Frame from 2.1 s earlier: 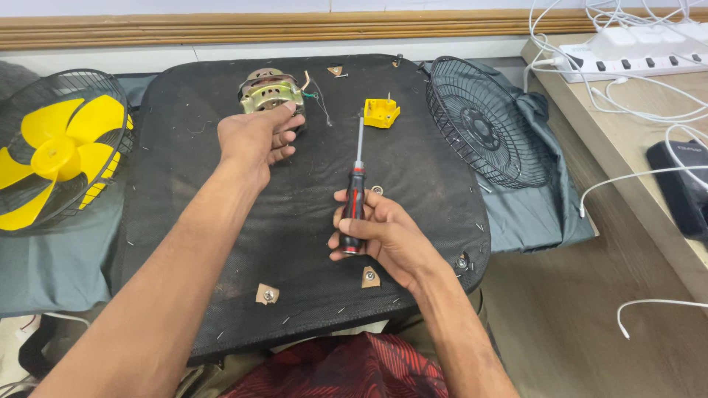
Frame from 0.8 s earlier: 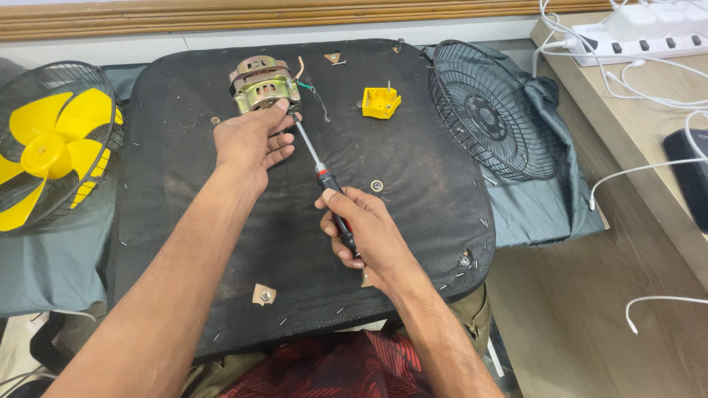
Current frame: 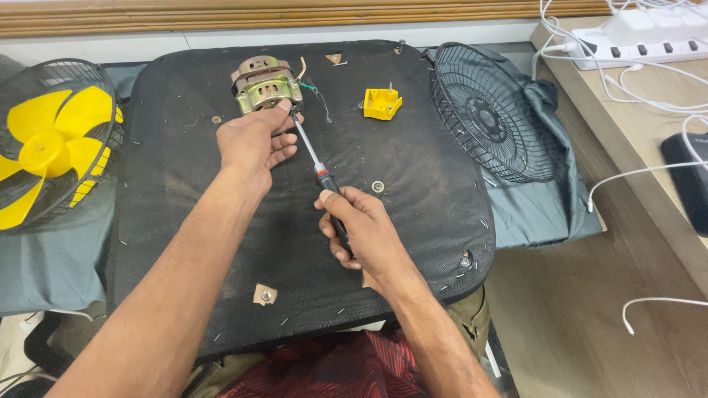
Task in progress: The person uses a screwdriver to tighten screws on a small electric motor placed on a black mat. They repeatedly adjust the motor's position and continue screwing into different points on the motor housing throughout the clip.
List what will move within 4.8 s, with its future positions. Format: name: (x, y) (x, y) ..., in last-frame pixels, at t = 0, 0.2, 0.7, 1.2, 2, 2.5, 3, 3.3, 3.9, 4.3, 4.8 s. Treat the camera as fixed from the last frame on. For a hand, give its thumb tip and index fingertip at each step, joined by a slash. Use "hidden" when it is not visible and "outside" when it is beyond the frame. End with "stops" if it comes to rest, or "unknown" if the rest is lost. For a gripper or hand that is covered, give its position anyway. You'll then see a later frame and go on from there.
small metal electric motor: (265, 88) (265, 88) (269, 87) (280, 88) (260, 77) (261, 78) (261, 77) (263, 79) (255, 80) stops
red and black screwdriver: (326, 182) (326, 182) (333, 176) (346, 163) (316, 146) (323, 141) (321, 143) (328, 141) (326, 141) (327, 145) (316, 148)
left hand: (285, 103)/(289, 112) (284, 104)/(289, 111) (294, 111)/(297, 112) (300, 113)/(288, 60) (266, 100)/(274, 56) (267, 100)/(275, 56) (267, 103)/(273, 58) (267, 104)/(273, 56) (264, 106)/(268, 57) stops
right hand: (326, 192)/(318, 209) (326, 192)/(320, 210) (329, 194)/(339, 210) (355, 180)/(341, 176) (317, 154)/(309, 173) (323, 156)/(336, 148) (344, 145)/(310, 147) (332, 155)/(325, 155) (363, 155)/(337, 159) (331, 167)/(344, 159) (349, 161)/(324, 170)

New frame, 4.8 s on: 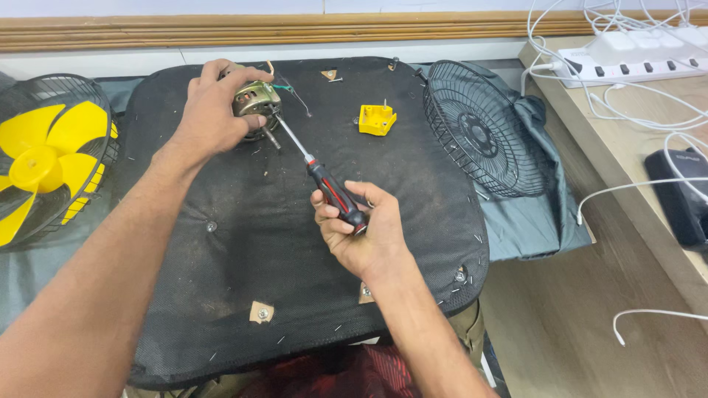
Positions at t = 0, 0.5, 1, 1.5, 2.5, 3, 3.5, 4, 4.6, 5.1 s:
red and black screwdriver: (317, 170) (321, 172) (327, 166) (333, 158) (314, 137) (325, 155) (329, 152) stops
left hand: (260, 128)/(267, 79) (259, 132)/(268, 82) (263, 128)/(267, 82) (271, 125)/(281, 109) (262, 107)/(272, 92) (273, 116)/(278, 107) (271, 116)/(279, 106) (274, 107)/(278, 103) stops
right hand: (350, 183)/(325, 191) (319, 185)/(338, 185) (366, 172)/(339, 170) (371, 169)/(353, 168) (320, 159)/(327, 139) (348, 157)/(337, 170) (338, 172)/(350, 156) (342, 163)/(346, 165) (357, 142)/(349, 154) (337, 169)/(349, 158)

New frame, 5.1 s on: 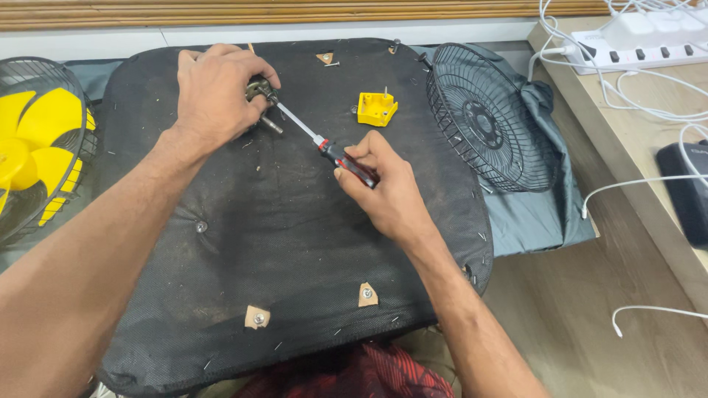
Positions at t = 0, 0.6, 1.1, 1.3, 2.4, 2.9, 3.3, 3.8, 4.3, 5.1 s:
small metal electric motor: (254, 92) (256, 92) (257, 92) (258, 92) (242, 107) (267, 122) (267, 118) (257, 120) (243, 131) (204, 117)
red and black screwdriver: (331, 149) (338, 146) (343, 142) (343, 140) (360, 126) (362, 135) (367, 146) (368, 148) (367, 149) (363, 146)
left hand: (262, 99)/(270, 90) (273, 95)/(273, 90) (277, 99)/(271, 90) (278, 99)/(271, 89) (265, 106)/(261, 91) (253, 86)/(251, 80) (290, 139)/(262, 68) (289, 131)/(228, 78) (201, 85)/(255, 103) (172, 100)/(246, 111)
right hand: (337, 170)/(351, 158) (381, 149)/(361, 165) (359, 173)/(362, 145) (361, 171)/(370, 144) (409, 136)/(399, 147) (401, 142)/(396, 146) (415, 140)/(407, 150) (412, 141)/(408, 152) (414, 138)/(406, 149) (414, 139)/(398, 145)

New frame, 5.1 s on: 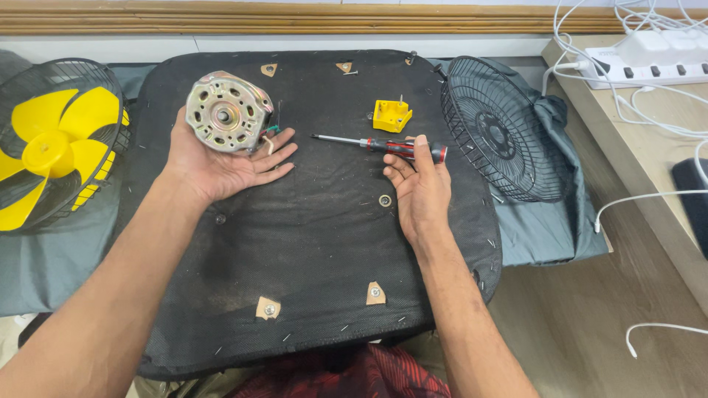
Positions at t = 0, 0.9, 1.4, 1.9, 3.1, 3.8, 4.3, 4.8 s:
small metal electric motor: (229, 113) (269, 119) (241, 120) (236, 115) (233, 112) (231, 112) (237, 112) (237, 107)
red and black screwdriver: (376, 144) (378, 136) (370, 146) (346, 132) (312, 111) (312, 117) (315, 116) (316, 109)
left hand: (202, 96)/(268, 108) (267, 105)/(240, 109) (224, 98)/(193, 67) (261, 117)/(213, 79) (253, 114)/(217, 80) (252, 119)/(215, 79) (255, 118)/(221, 78) (251, 116)/(218, 84)
right hand: (425, 138)/(410, 143) (429, 141)/(413, 145) (418, 142)/(410, 143) (395, 137)/(386, 136) (355, 107)/(353, 118) (356, 106)/(349, 121) (364, 108)/(357, 121) (350, 126)/(368, 103)

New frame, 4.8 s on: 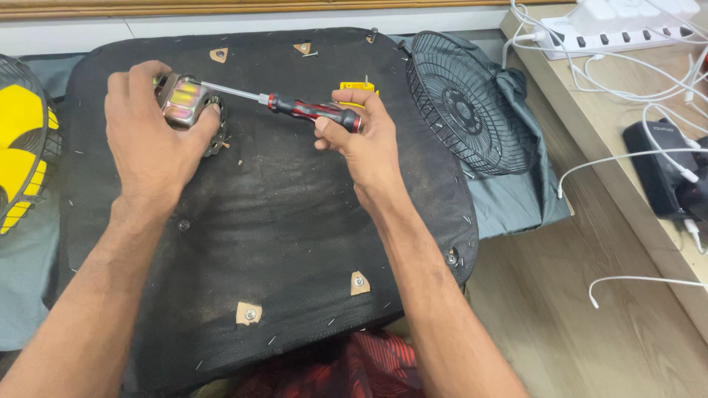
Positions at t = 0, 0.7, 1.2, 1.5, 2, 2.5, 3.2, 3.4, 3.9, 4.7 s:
red and black screwdriver: (280, 104) (280, 101) (279, 106) (280, 109) (282, 103) (279, 110) (281, 117) (279, 114) (280, 120) (308, 103)
right hand: (319, 121)/(336, 94) (320, 122)/(340, 89) (331, 104)/(330, 105) (333, 100)/(332, 103) (334, 102)/(337, 96) (325, 108)/(330, 101) (341, 113)/(327, 124) (334, 110)/(330, 129) (324, 110)/(323, 134) (354, 118)/(335, 126)

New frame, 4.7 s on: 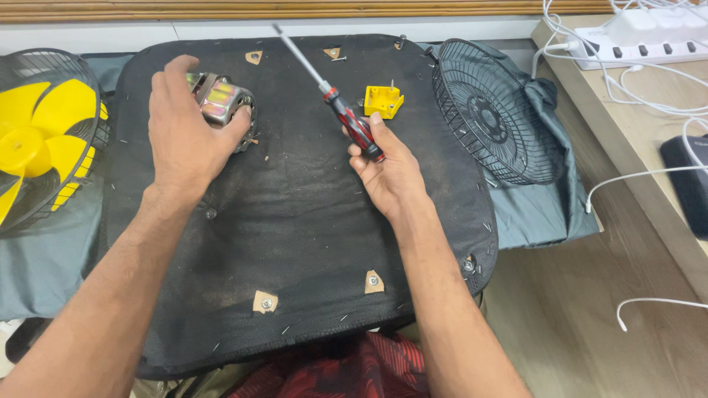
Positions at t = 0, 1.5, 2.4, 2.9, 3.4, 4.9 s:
red and black screwdriver: (333, 98) (307, 100) (307, 96) (307, 98) (304, 107) (301, 87)
right hand: (377, 115)/(358, 122) (350, 94)/(356, 96) (349, 101)/(360, 85) (348, 102)/(355, 88) (340, 114)/(350, 100) (338, 92)/(353, 68)

